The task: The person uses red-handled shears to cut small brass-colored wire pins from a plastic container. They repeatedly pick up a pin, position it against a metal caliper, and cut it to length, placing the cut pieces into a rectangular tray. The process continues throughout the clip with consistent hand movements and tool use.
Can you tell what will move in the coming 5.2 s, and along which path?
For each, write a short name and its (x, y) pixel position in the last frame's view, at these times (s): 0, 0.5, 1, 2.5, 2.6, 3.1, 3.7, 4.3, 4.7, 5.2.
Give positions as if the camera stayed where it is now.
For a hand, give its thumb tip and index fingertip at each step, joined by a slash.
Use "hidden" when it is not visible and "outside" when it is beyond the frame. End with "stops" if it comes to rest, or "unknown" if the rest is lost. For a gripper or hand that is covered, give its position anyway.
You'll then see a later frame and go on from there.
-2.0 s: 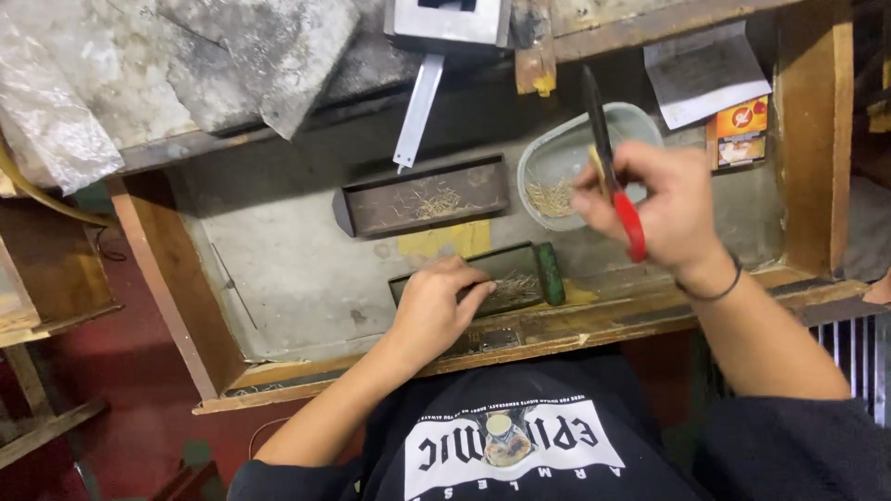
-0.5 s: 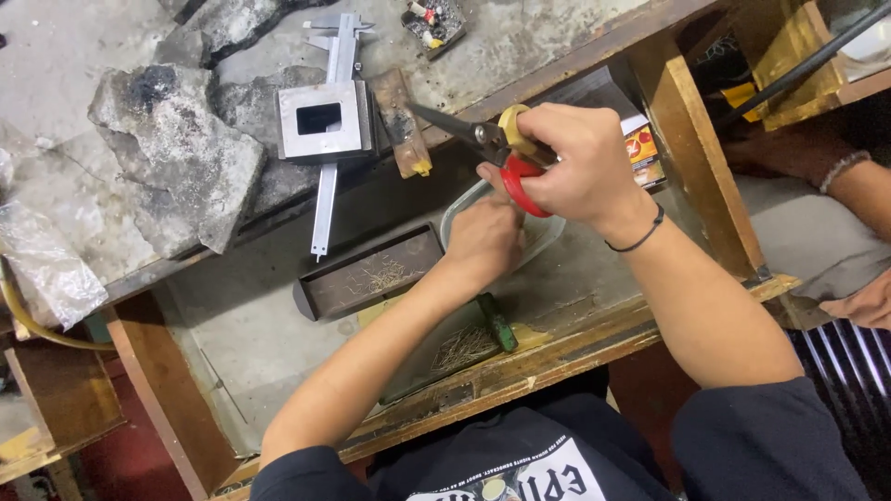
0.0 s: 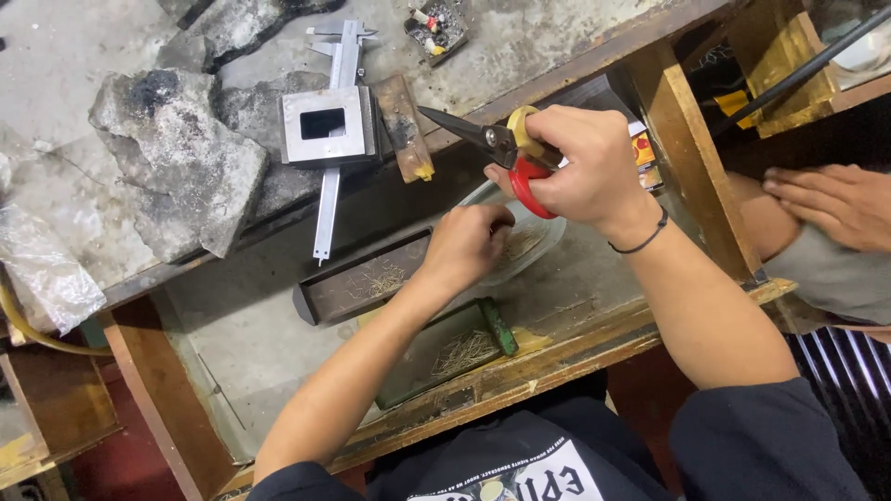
shears with red and yellow handles: (507, 147) (499, 173) (498, 169) (473, 202) (469, 212) (464, 228) (467, 231) (465, 234) (467, 239) (462, 248)
left hand: (501, 234)/(510, 223) (495, 221)/(500, 213) (488, 219)/(493, 215) (469, 204)/(483, 206) (462, 208)/(475, 206) (458, 200)/(470, 196) (460, 200)/(468, 187) (460, 195)/(470, 186) (454, 193)/(468, 186) (455, 209)/(455, 190)
right hand: (502, 158)/(532, 155) (518, 203)/(525, 174) (512, 208)/(509, 177) (508, 214)/(490, 192) (505, 216)/(486, 192) (470, 211)/(464, 204) (468, 203)/(467, 203) (456, 206)/(465, 206) (447, 210)/(467, 210) (434, 224)/(458, 220)

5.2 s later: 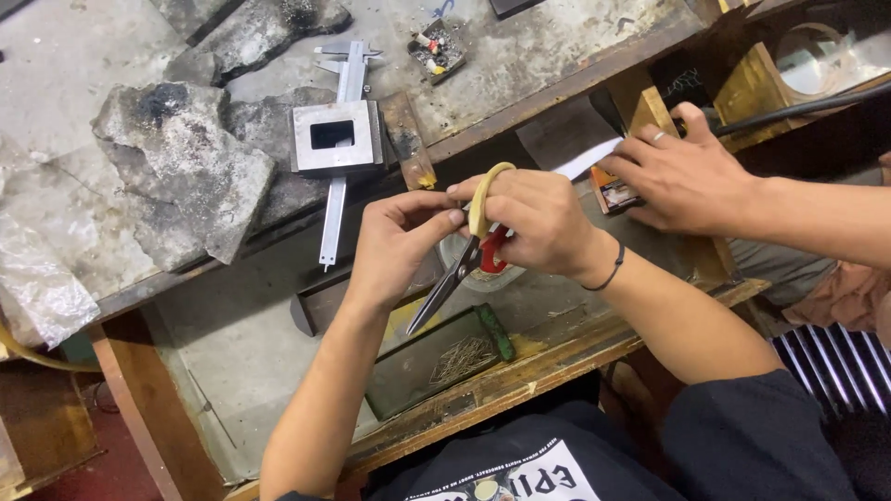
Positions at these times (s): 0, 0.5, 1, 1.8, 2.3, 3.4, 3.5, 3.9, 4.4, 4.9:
shears with red and yellow handles: (473, 246) (476, 254) (487, 249) (481, 250) (487, 244) (484, 247) (486, 244) (487, 247) (506, 248) (415, 253)
small bunch of brass wire pins: (464, 212) (461, 212) (461, 209) (466, 213) (463, 212) (461, 207) (460, 206) (462, 209) (456, 210) (370, 294)
left hand: (463, 213)/(462, 196) (472, 220)/(467, 201) (462, 214)/(459, 199) (464, 223)/(461, 217) (463, 219)/(462, 211) (460, 214)/(459, 201) (466, 216)/(462, 203) (472, 219)/(468, 206) (455, 221)/(453, 222) (372, 298)/(369, 300)
right hand: (447, 224)/(469, 220) (448, 233)/(467, 228) (458, 226)/(475, 219) (453, 224)/(469, 218) (453, 224)/(470, 212) (451, 224)/(469, 217) (452, 225)/(470, 218) (455, 219)/(470, 216) (455, 234)/(479, 220) (372, 280)/(389, 261)

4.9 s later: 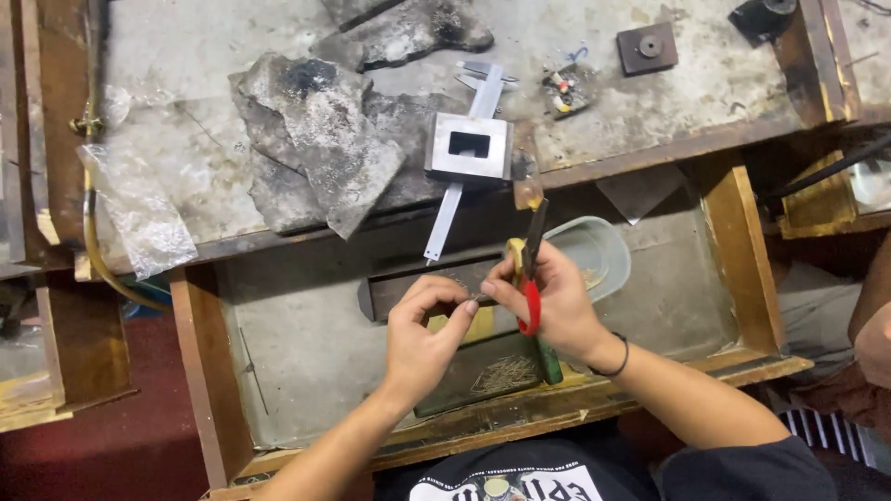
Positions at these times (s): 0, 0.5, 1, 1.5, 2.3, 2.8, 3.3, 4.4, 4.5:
shears with red and yellow handles: (528, 270) (484, 251) (532, 299) (532, 296) (529, 288) (524, 286) (526, 287) (518, 294) (517, 293)
small bunch of brass wire pins: (473, 298) (440, 279) (432, 275) stops
left hand: (473, 302)/(470, 302) (438, 290)/(436, 294) (433, 284)/(428, 293) (434, 281)/(427, 289) stops
right hand: (481, 286)/(500, 272) (450, 267)/(467, 255) (496, 308)/(512, 297) (496, 304)/(512, 293) (499, 296)/(506, 282) (508, 299)/(518, 286) (509, 303)/(521, 290) (513, 324)/(533, 310) (513, 323)/(532, 309)

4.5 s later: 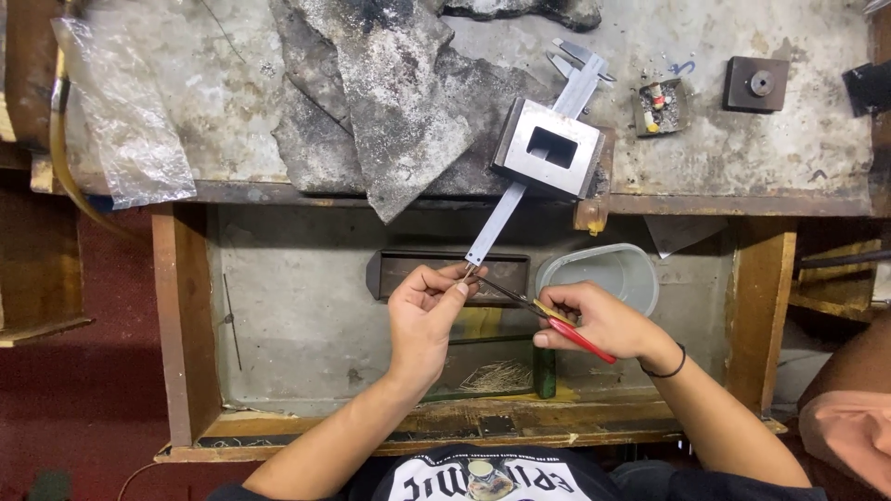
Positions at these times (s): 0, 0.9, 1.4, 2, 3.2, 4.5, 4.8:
shears with red and yellow handles: (543, 310) (536, 308) (532, 308) (512, 342) (505, 354) (503, 347) (502, 343)
small bunch of brass wire pins: (466, 274) (466, 277) (465, 278) (456, 308) (448, 315) (448, 303) (448, 301)
left hand: (468, 284)/(459, 287) (467, 284)/(459, 288) (466, 286)/(456, 289) (456, 315)/(443, 320) (447, 320)/(436, 325) (448, 309)/(439, 311) (449, 307)/(440, 310)
right hand: (532, 341)/(553, 330) (522, 337)/(545, 326) (518, 335)/(544, 330) (507, 365)/(534, 366) (496, 377)/(520, 379) (492, 365)/(516, 374) (487, 366)/(513, 371)

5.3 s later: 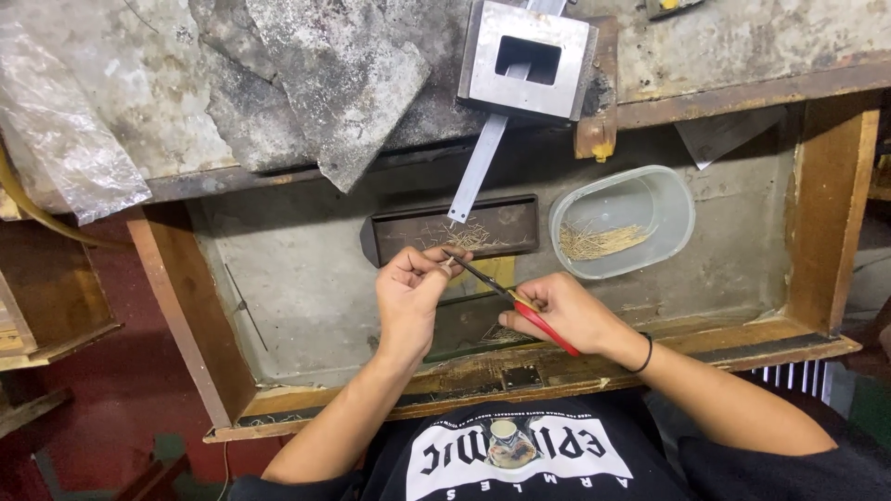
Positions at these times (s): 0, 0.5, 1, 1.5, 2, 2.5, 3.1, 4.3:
shears with red and yellow handles: (512, 298) (517, 291) (566, 290) (632, 268) (620, 230) (604, 256) (623, 241) (651, 218)
left hand: (450, 269)/(442, 272) (446, 273)/(441, 273) (472, 300)/(472, 297) (512, 331)/(514, 327) (611, 219)/(620, 198) (599, 213)/(608, 200) (522, 214)/(528, 210) (590, 227)/(598, 236)
right hand: (503, 320)/(531, 329) (505, 318)/(535, 330) (549, 314)/(568, 322) (603, 291)/(619, 287) (653, 236)/(663, 235) (638, 254)/(642, 244) (659, 243)/(662, 237) (685, 225)/(691, 228)

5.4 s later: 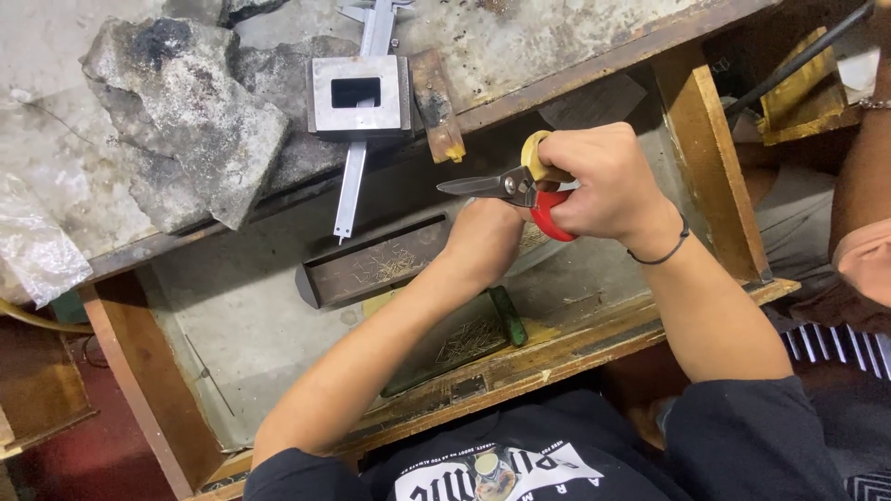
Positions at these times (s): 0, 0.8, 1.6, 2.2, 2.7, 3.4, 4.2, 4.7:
shears with red and yellow handles: (521, 186) (535, 171) (513, 178) (520, 214) (517, 229) (512, 240) (511, 237) (520, 243)
left hand: (510, 227)/(511, 236) (514, 203)/(523, 198) (516, 213)/(523, 200) (504, 209)/(512, 201) (507, 211)/(512, 192) (512, 212)/(519, 198) (507, 207)/(511, 194) (510, 205)/(517, 193)
right hand: (552, 185)/(547, 183) (546, 211)/(566, 186) (551, 205)/(537, 180) (550, 219)/(542, 197) (522, 221)/(524, 209) (504, 222)/(519, 216) (497, 218)/(520, 214) (494, 221)/(511, 216)

